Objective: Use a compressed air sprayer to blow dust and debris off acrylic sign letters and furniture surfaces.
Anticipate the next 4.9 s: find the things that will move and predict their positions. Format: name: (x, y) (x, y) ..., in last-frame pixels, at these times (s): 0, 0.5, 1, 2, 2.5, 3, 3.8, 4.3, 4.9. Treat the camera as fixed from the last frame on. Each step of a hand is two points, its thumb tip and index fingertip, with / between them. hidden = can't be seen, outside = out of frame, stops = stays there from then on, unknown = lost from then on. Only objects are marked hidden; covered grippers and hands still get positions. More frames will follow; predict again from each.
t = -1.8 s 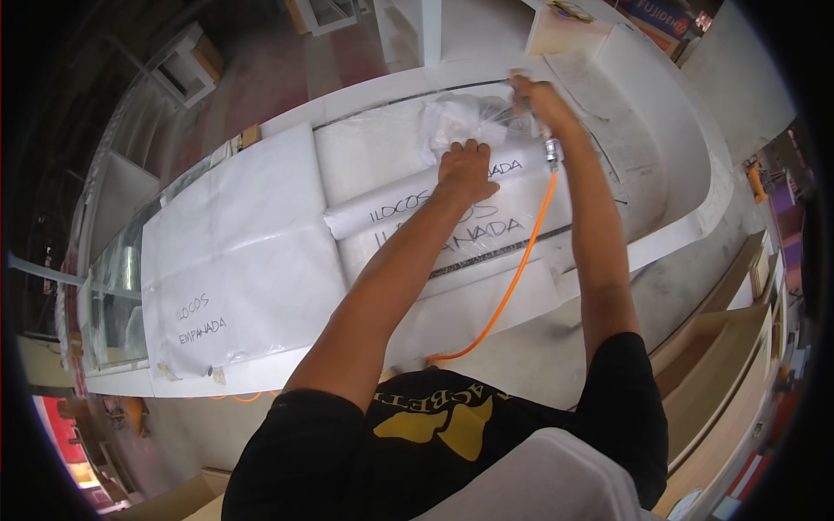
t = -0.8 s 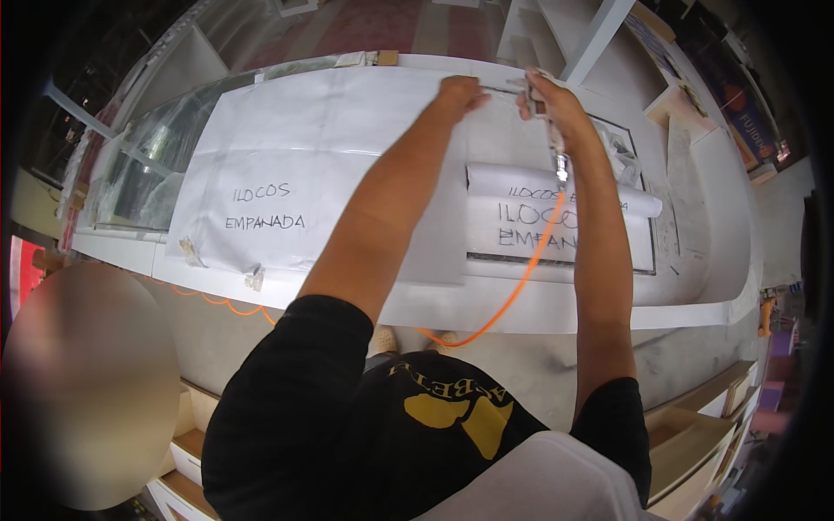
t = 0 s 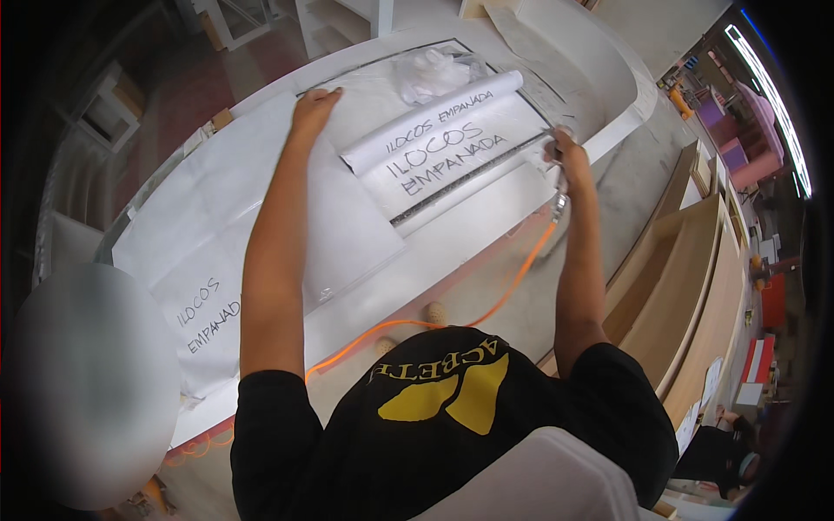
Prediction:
metal air blow gun: (558, 163) (581, 198) (558, 222) (219, 230) (133, 428) (124, 469) (97, 468) (84, 445) (112, 499)
orange coiled air hose: (508, 294) (568, 292) (553, 292) (295, 483) outside outside outside (113, 503) (122, 509)
left hand: (337, 92)/(323, 97) (467, 141)/(457, 114) (509, 194)/(500, 174) (324, 510)/(332, 515) outside outside unknown
right hand: (550, 129)/(535, 139) (571, 187)/(566, 190) (559, 216)/(539, 217) (219, 181)/(183, 198) (112, 417)/(112, 414) (113, 467)/(112, 464) (88, 464)/(90, 465) (73, 439)/(75, 437) (114, 503)/(114, 499)

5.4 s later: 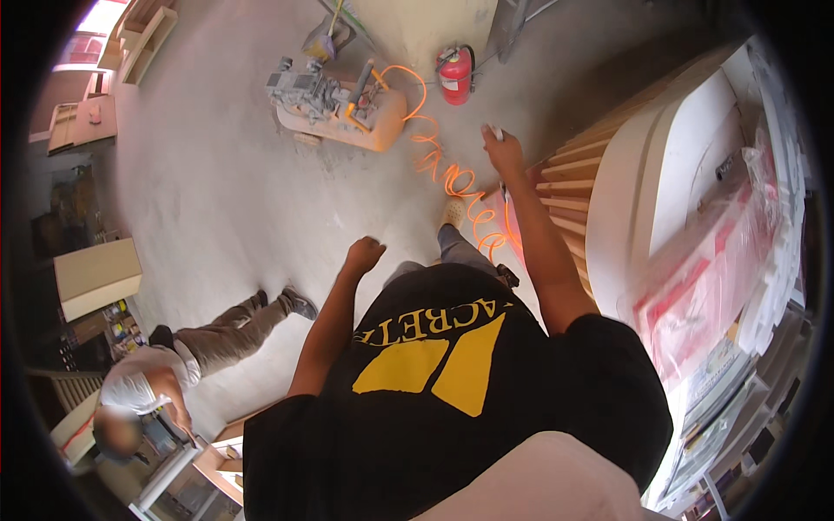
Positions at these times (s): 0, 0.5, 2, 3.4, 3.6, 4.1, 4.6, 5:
metal air blow gun: (496, 138) (547, 108) (697, 77) (763, 87) hidden hidden hidden hidden
orange coiled air hose: (472, 202) (482, 147) (650, 62) (724, 35) (741, 51) (744, 69) (716, 60) (711, 40)
left hand: (383, 246)/(376, 247) (362, 207)/(358, 211) (565, 33)/(558, 31) (699, 9)/(697, 10) unknown
right hand: (480, 127)/(485, 136) (540, 98)/(539, 109) (695, 67)/(687, 71) unknown

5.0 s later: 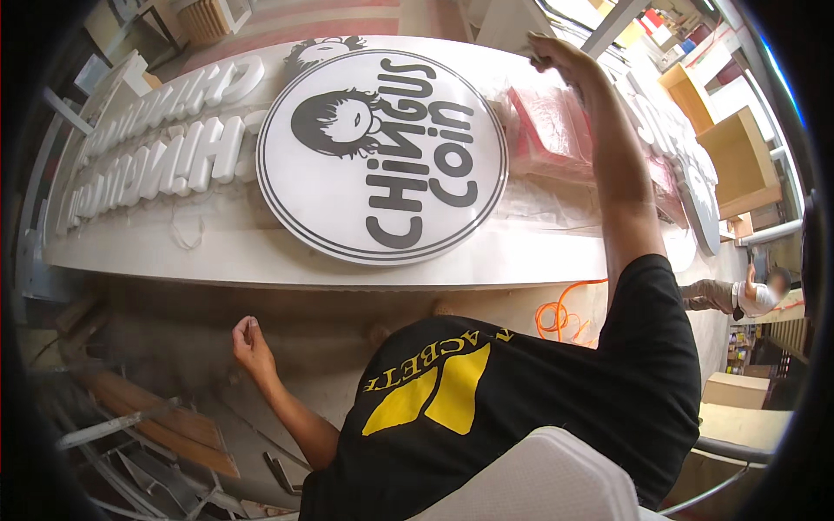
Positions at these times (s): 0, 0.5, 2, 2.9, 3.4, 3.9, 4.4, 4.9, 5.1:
metal air blow gun: (543, 52) (408, 12) (340, 224) (319, 263) (303, 128) (175, 165) (199, 106) (177, 116) (144, 147)
orange coiled air hose: (563, 306) (534, 236) (448, 321) (413, 337) (342, 304) (223, 291) (269, 258) (255, 248) (227, 257)
left hand: (252, 319)/(249, 317) (281, 313)/(277, 311) (265, 340)/(261, 339) (209, 289)/(193, 290) (143, 255)/(130, 252) (155, 329)/(152, 327) (144, 325)/(143, 323) (185, 338)/(183, 336) (189, 331)/(187, 329)
right hand: (532, 34)/(533, 55) outside/(383, 9) (322, 227)/(348, 237) (303, 266)/(315, 274) (281, 115)/(300, 134) (157, 155)/(177, 171) (179, 93)/(188, 105) (161, 99)/(165, 112) (127, 135)/(133, 148)

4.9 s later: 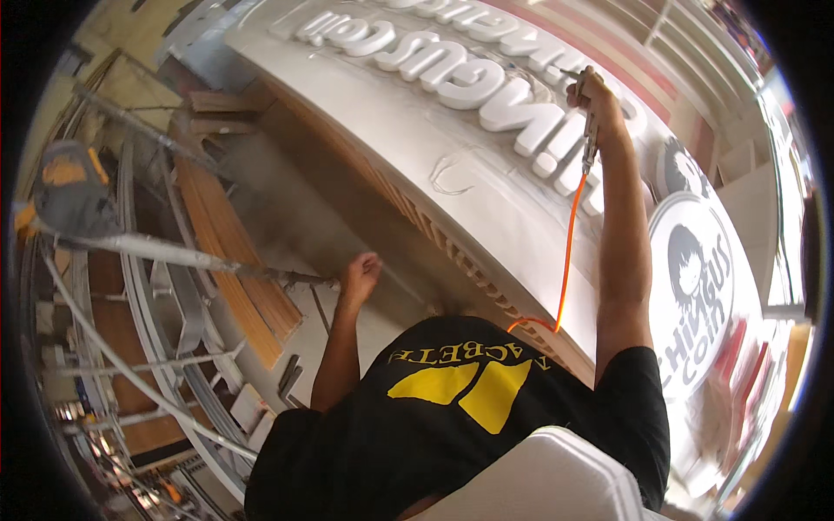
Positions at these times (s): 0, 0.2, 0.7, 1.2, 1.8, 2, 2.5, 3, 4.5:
metal air blow gun: (586, 102) (530, 81) (444, 100) (419, 111) (368, 130) (416, 53) outside (294, 44) (290, 228)
orange coiled air hose: (564, 287) (532, 266) (481, 256) (461, 232) (464, 219) (462, 178) (391, 118) (353, 138) (364, 234)
left hand: (378, 262)/(372, 255) (392, 262)/(386, 256) (381, 293)/(380, 293) (388, 286)/(390, 283) (302, 110)/(311, 108) (308, 92)/(315, 96) (286, 182)/(289, 196) (322, 234)/(322, 235) (352, 331)/(364, 340)
right hand: (587, 69)/(574, 79) (523, 50)/(511, 65) (432, 76)/(427, 94) (423, 82)/(417, 99) (367, 128)/(357, 131) (400, 53)/(403, 64) outside (280, 32)/(285, 43) (273, 229)/(285, 232)

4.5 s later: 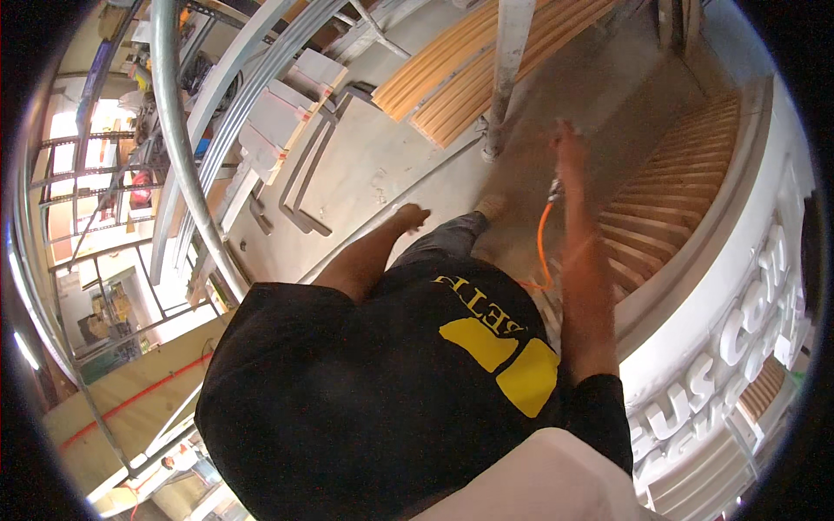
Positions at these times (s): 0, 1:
metal air blow gun: (562, 150) (501, 160)
orange coiled air hose: (542, 254) (524, 237)
left hand: (433, 209)/(424, 220) (445, 186)/(437, 198)
right hand: (561, 126)/(557, 139) (496, 149)/(493, 158)

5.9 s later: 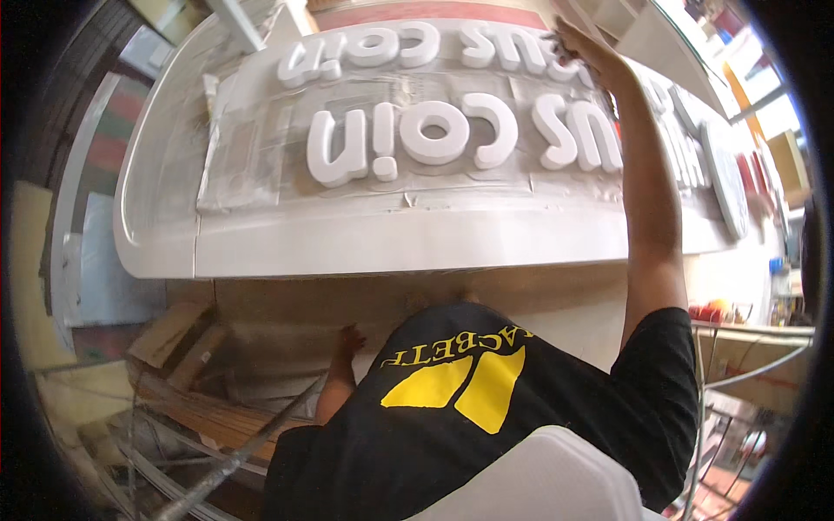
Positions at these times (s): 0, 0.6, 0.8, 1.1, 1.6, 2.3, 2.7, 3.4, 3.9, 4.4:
metal air blow gun: (566, 42) (417, 22) (386, 16) (342, 61) (450, 186) (390, 210) (246, 251) (212, 57) (138, 238) (156, 134)
orange coiled air hose: (618, 130) (496, 104) (472, 95) (448, 124) (591, 239) (572, 267) (389, 279) (292, 131) (198, 248) (231, 181)
left hand: (363, 332)/(363, 331) (373, 328)/(377, 331) (375, 331)/(379, 331) (366, 350)/(369, 352) (370, 320)/(375, 321) (375, 344)/(377, 349) (349, 331)/(345, 333) (275, 355)/(281, 358) (296, 355)/(304, 356) (280, 342)/(287, 343)
right hand: (564, 31)/(556, 43) outside/(390, 21) (366, 2)/(375, 22) (321, 42)/(337, 70) (436, 176)/(440, 194) (388, 188)/(384, 219) (225, 256)/(248, 257) (188, 48)/(201, 56) (120, 234)/(145, 245) (136, 123)/(148, 133)

